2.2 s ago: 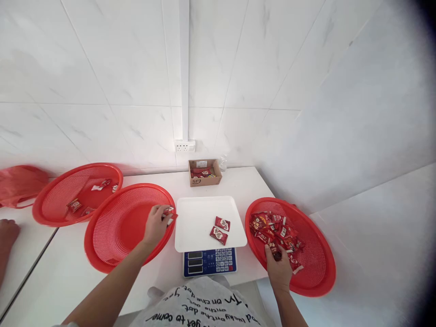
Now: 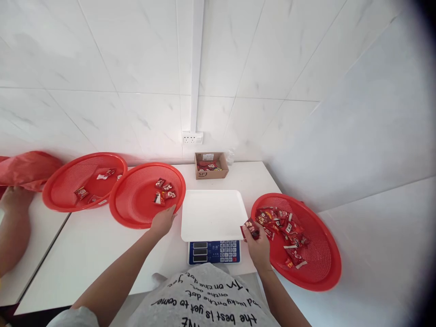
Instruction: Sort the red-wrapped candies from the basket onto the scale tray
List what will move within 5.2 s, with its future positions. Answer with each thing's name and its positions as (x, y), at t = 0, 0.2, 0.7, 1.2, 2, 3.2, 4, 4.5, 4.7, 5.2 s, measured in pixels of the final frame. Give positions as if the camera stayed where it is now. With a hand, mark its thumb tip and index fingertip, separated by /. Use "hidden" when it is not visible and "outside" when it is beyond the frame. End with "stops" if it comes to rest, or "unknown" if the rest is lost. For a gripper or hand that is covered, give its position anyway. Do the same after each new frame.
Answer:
red plastic basket: (147, 195) (154, 178) stops
red and white candy: (159, 198) (162, 187) stops
dark red candy packet: (251, 227) (243, 228) (210, 213) stops
dark red and grey candy: hidden hidden (227, 226) (223, 227) (213, 224) stops
small orange-red candy: hidden hidden hidden (225, 235) (225, 227) (224, 221) stops
small orange-red candy: hidden hidden hidden hidden hidden (225, 197) (224, 207) (215, 245) (218, 248) (235, 253)
left hand: (175, 212)/(175, 207) (165, 204)/(169, 197) (195, 230)/(198, 224) (193, 237)/(198, 232) (192, 240)/(197, 235) (189, 243)/(194, 238) (194, 246)/(196, 240) (211, 230)/(221, 237) (218, 233)/(223, 239) (236, 240)/(240, 243)
right hand: (244, 226)/(249, 222) (236, 227)/(239, 226) (225, 216)/(224, 215) (223, 218)/(222, 214) (224, 218)/(225, 213) (228, 204)/(226, 196) (224, 209)/(223, 207) (214, 250)/(208, 229) (258, 229)/(254, 219) (261, 222)/(260, 214)

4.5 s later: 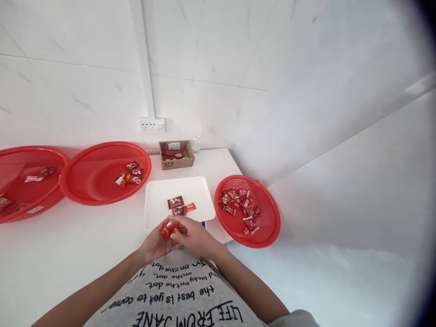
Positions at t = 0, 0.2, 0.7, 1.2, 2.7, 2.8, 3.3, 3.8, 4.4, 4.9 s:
large red packet with yellow emblem: hidden hidden hidden (244, 218) (244, 218) (244, 218) (248, 209) (244, 198) (190, 228) (158, 232)
red candy with white label: hidden hidden hidden hidden hidden hidden hidden (252, 200) (200, 223) (193, 219)
small orange-red candy: (174, 231) (179, 233) (196, 234) (208, 228) (212, 228) (212, 228) (206, 233) (188, 237) hidden hidden
bright red snack packet: hidden hidden hidden hidden hidden hidden hidden hidden (209, 239) (201, 233)
left hand: (172, 218)/(182, 222) (179, 219)/(184, 223) (197, 222)/(201, 225) (209, 216)/(211, 217) (213, 217)/(216, 218) (213, 218)/(215, 218) (206, 221)/(207, 221) (188, 224)/(190, 224) (187, 224)/(191, 224) (163, 225)/(167, 225)
right hand: (172, 236)/(166, 217) (216, 208)/(214, 200) (224, 202)/(223, 196) (244, 207)/(244, 200) (234, 225)/(232, 215) (233, 227)/(231, 216) (244, 207)/(241, 204) (247, 197)/(248, 193) (193, 222)/(192, 220) (192, 209)/(192, 210)

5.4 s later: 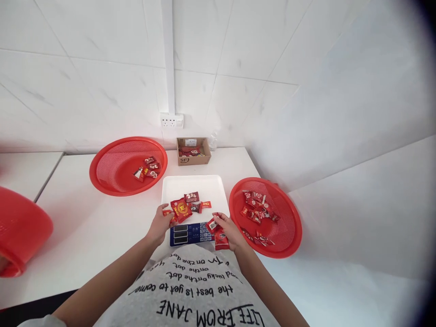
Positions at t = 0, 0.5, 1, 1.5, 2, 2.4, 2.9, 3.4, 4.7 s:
large red packet with yellow emblem: (181, 209) (188, 205) (188, 198) stops
red candy with white label: (213, 225) (216, 229) (212, 214) (208, 227) (207, 231) (210, 233) (235, 240) (239, 244) (249, 237)
small orange-red candy: (168, 213) (178, 199) (179, 221) (184, 231) hidden hidden hidden hidden hidden
bright red snack packet: (221, 241) (225, 245) (219, 231) (218, 240) (214, 242) (213, 243) (235, 254) (238, 258) (246, 250)
left hand: (176, 212)/(170, 205) (187, 203)/(185, 196) (184, 216)/(185, 208) (192, 224)/(190, 218) (201, 228)/(209, 217) (202, 237)/(213, 216) (207, 217)/(209, 194) (207, 206)/(210, 194) (116, 186)/(95, 182)
right hand: (214, 215)/(214, 216) (217, 218)/(216, 218) (211, 206)/(211, 202) (207, 216)/(205, 214) (208, 219)/(198, 217) (208, 221)/(199, 221) (235, 229)/(232, 230) (239, 232)/(236, 233) (250, 227)/(248, 228)

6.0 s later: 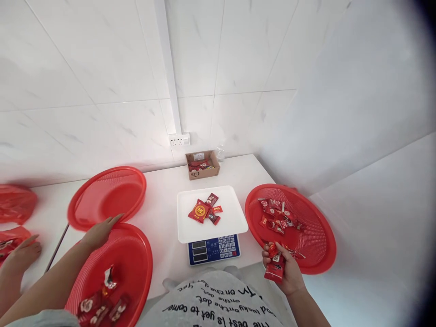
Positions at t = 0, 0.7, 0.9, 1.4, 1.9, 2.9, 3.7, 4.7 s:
red plastic basket: (107, 198) (145, 189) (148, 187) (143, 187) stops
dark red candy packet: (212, 199) (212, 199) (212, 199) (212, 199) (212, 199) hidden (133, 198) (133, 198)
dark red and grey candy: (213, 217) (213, 217) (213, 217) (213, 217) (214, 218) hidden (142, 206) (142, 206)
large red packet with yellow emblem: (200, 211) (200, 211) (200, 211) (198, 207) (153, 192) stops
red candy with white label: (275, 255) (275, 244) (273, 241) hidden hidden hidden hidden hidden
bright red snack packet: (274, 271) (274, 259) (272, 251) (267, 248) (267, 249) (268, 248) (260, 246) (207, 243)
left hand: (105, 233)/(124, 214) (151, 217)/(156, 210) (170, 208)/(172, 202) (197, 213)/(200, 202) (218, 223)/(216, 200) (178, 185)/(173, 181) (171, 214)/(171, 208) (212, 234)/(215, 237)
right hand: (272, 242)/(272, 244) (272, 233)/(272, 235) (273, 227)/(275, 231) (264, 229)/(267, 231) (265, 229)/(266, 231) (266, 229)/(266, 232) (255, 225)/(256, 228) (201, 244)/(194, 236)

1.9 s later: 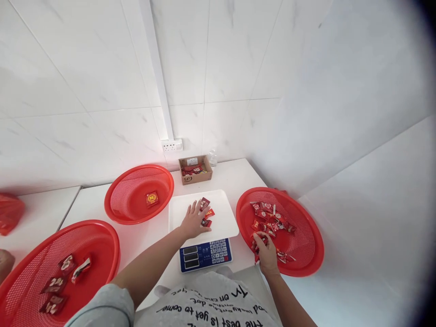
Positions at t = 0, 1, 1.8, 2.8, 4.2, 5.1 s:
dark red candy packet: (204, 203) hidden (124, 203) stops
dark red and grey candy: (206, 223) hidden (133, 212) stops
small orange-red candy: hidden hidden hidden hidden (184, 254) (192, 258)
bright red snack packet: (257, 253) (258, 252) (249, 250) (196, 248) (190, 251) (201, 260)
left hand: (210, 228)/(208, 205) (170, 190)/(165, 186) (162, 219)/(162, 213) (202, 239)/(205, 242) (189, 238)/(193, 246) (195, 235)/(201, 247)
right hand: (254, 233)/(256, 235) (255, 233)/(257, 235) (244, 229)/(246, 231) (189, 249)/(183, 241) (207, 224)/(212, 211) (194, 247)/(192, 245)

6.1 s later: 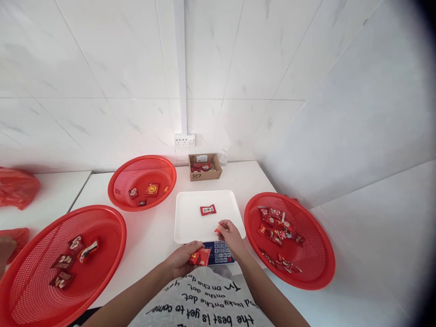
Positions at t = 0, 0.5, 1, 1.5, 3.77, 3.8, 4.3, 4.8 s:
small orange-red candy: (219, 232) (218, 218) (218, 219) (218, 219) (218, 210) stops
small orange-red candy: (194, 257) (196, 256) (195, 254) (211, 228) (207, 216) stops
left hand: (205, 242)/(202, 248) (202, 241)/(202, 245) (199, 235)/(205, 247) (199, 238)/(201, 245) unknown
right hand: (218, 226)/(219, 224) (216, 229)/(215, 225) (196, 257)/(196, 254) (209, 230)/(209, 227) (217, 220)/(211, 210) (217, 220)/(211, 209) (211, 224)/(208, 216) (205, 225)/(204, 222)

